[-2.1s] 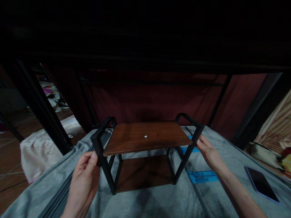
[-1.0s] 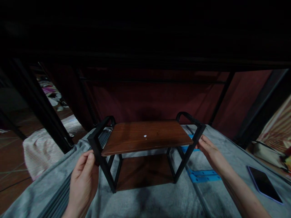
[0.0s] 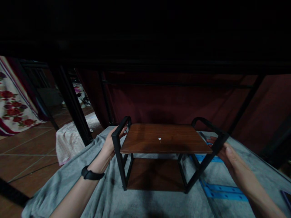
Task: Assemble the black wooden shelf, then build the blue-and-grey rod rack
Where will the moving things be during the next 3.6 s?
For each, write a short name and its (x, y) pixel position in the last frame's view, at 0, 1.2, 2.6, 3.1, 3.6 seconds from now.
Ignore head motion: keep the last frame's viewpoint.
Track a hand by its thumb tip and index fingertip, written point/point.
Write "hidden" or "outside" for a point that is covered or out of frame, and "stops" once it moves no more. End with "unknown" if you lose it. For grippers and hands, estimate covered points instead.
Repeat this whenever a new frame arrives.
left hand: (126, 129)/(126, 125) (114, 151)/(111, 147) (110, 149)/(111, 144) (114, 151)/(114, 146) (116, 151)/(117, 145)
right hand: (227, 147)/(212, 140) (220, 150)/(214, 149) (221, 147)/(213, 145) (222, 151)/(213, 145) (218, 154)/(213, 149)

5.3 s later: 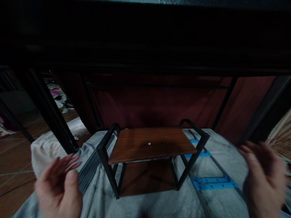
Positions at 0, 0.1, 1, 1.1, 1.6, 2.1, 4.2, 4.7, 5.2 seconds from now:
right hand: (239, 157)/(247, 144) (260, 160)/(264, 149) (205, 151)/(200, 148) (205, 151)/(201, 149) (202, 150)/(202, 152) (201, 149)/(202, 151) unknown

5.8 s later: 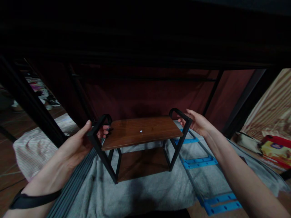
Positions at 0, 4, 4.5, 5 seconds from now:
wooden shelf with black frame: (141, 139) outside outside outside
right hand: (186, 111)/(180, 116) (287, 207)/(286, 211) (290, 211)/(288, 201) unknown

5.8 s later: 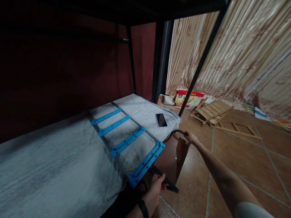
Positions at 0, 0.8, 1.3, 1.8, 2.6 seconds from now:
wooden shelf with black frame: (172, 160) (171, 162) (170, 166) (169, 168) hidden
left hand: (166, 173)/(163, 175) (163, 180)/(158, 178) (149, 201)/(146, 209) (90, 210)/(93, 216) outside
right hand: (184, 135)/(184, 135) (185, 139)/(186, 132) (191, 138)/(190, 139) (160, 137)/(162, 136) (126, 164)/(127, 160)

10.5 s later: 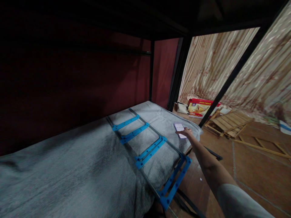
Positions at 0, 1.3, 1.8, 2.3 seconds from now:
blue-and-grey ladder-shaped rack frame: (147, 147) (151, 144) (145, 148) (135, 154)
right hand: (175, 131)/(185, 129) (169, 151)/(169, 144) unknown

